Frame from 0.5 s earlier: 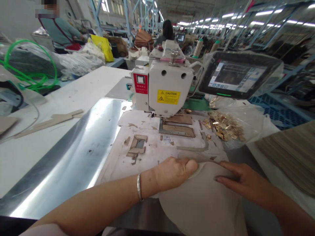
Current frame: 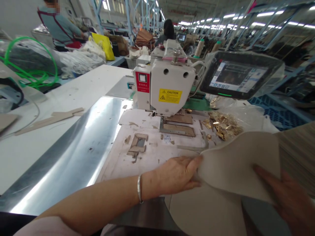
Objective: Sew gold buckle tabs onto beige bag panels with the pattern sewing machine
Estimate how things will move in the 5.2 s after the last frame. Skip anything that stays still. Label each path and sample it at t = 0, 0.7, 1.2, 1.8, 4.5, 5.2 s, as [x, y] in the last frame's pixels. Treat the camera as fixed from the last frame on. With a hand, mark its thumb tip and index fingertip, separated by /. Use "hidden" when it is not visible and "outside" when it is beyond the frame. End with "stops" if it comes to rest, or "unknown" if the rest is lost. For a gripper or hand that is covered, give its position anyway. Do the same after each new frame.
beige bag panel: [239, 164] [184, 130] [182, 131] [181, 127] stops
left hand: [199, 183]/[196, 167] [178, 165]/[172, 146] [178, 164]/[171, 144] [179, 162]/[175, 147] unknown
right hand: [249, 164]/[246, 163] [194, 131]/[193, 129] [200, 134]/[202, 127] [201, 155]/[196, 145] [200, 131]/[198, 131] [192, 137]/[188, 132]

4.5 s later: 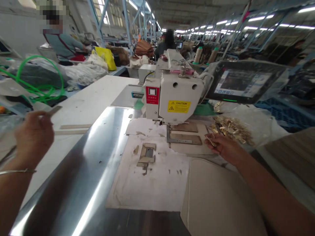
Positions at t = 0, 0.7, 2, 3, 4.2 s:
beige bag panel: [191, 138] [191, 138] [195, 140] [194, 141] [195, 143]
gold buckle: [210, 140] hidden [204, 135] [204, 135] [201, 135]
right hand: [210, 138]/[207, 138] [202, 145]/[197, 140] [195, 132]/[202, 136] [199, 133]/[202, 130] [198, 134]/[202, 134]

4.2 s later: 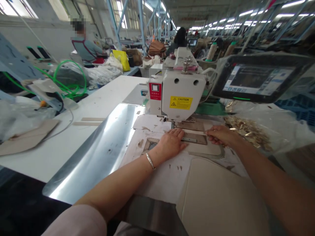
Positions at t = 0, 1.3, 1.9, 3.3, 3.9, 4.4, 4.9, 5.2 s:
beige bag panel: [197, 140] [184, 138] [172, 134] [196, 136] hidden hidden hidden hidden
beige bag panel: [219, 199] [219, 199] [219, 199] [219, 199] [219, 199] [224, 218] [241, 198] [245, 157]
narrow beige strip: [194, 132] [178, 130] [166, 126] [190, 129] hidden hidden hidden hidden
gold buckle: [207, 134] [193, 132] [180, 128] [206, 131] hidden hidden hidden hidden
left hand: [188, 144]/[186, 133] [168, 137]/[163, 131] [157, 134]/[152, 128] [192, 164]/[187, 157] [204, 182]/[201, 165] [201, 180]/[206, 182] [211, 185]/[206, 162] [211, 219]/[217, 211]
right hand: [204, 134]/[208, 134] [192, 131]/[193, 133] [180, 128]/[181, 129] [205, 132]/[207, 132] unknown

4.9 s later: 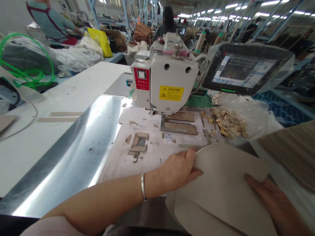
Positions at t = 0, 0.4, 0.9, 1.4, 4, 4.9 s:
beige bag panel: [225, 184] [228, 146] [188, 129] [186, 128] [183, 130] [183, 130]
narrow beige strip: [57, 119] [57, 119] [57, 119] [57, 119] [60, 114] [158, 140]
left hand: [199, 174]/[195, 153] [199, 206]/[204, 197] [186, 169]/[176, 145] [183, 162]/[177, 146] [51, 118]/[56, 118] [185, 134]/[185, 132]
right hand: [244, 174]/[239, 171] [246, 142]/[244, 141] [199, 122]/[197, 122] [202, 123]/[203, 116] [203, 126]/[204, 121] [193, 131]/[193, 128]

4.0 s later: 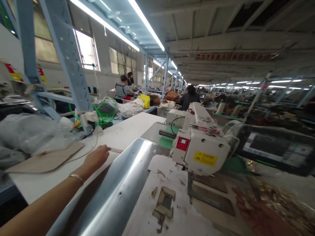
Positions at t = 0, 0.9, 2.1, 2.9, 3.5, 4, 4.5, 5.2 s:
beige bag panel: [214, 203] [214, 203] [226, 206] [225, 205] [224, 201] [225, 203] [227, 208] [224, 207]
narrow beige strip: [113, 150] [192, 208] [223, 194] [222, 194] [225, 191] [225, 194] [211, 189] [214, 192]
left hand: [107, 152]/[108, 151] [221, 208]/[221, 205] [226, 214]/[216, 190] [221, 208]/[216, 189] [229, 213]/[223, 187] [230, 212]/[224, 189] [230, 213]/[226, 194] [203, 202]/[199, 190]
right hand: [246, 203]/[244, 194] [233, 207]/[231, 201] [228, 192]/[233, 197] [222, 192]/[238, 202] [228, 190]/[234, 192] [230, 194]/[236, 195] [229, 194]/[233, 197] [225, 196]/[234, 200]

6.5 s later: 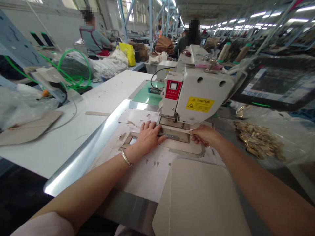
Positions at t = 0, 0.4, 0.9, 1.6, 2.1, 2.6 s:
beige bag panel: [181, 139] [185, 138] [199, 142] [207, 138] [250, 149] hidden
beige bag panel: [202, 199] [202, 199] [202, 199] [202, 199] [202, 199] outside
narrow beige strip: [175, 129] [178, 127] [193, 131] [198, 131] [245, 144] hidden
gold buckle: [191, 132] [194, 130] [209, 134] [216, 135] [270, 149] hidden
left hand: [166, 137]/[160, 129] [169, 136]/[165, 128] [180, 144]/[179, 132] [208, 172]/[201, 160] [219, 189]/[213, 164] [216, 195]/[221, 199]
right hand: [190, 133]/[191, 135] [193, 130]/[194, 132] [208, 134]/[210, 135] [215, 135]/[217, 136] [270, 146]/[272, 152] outside

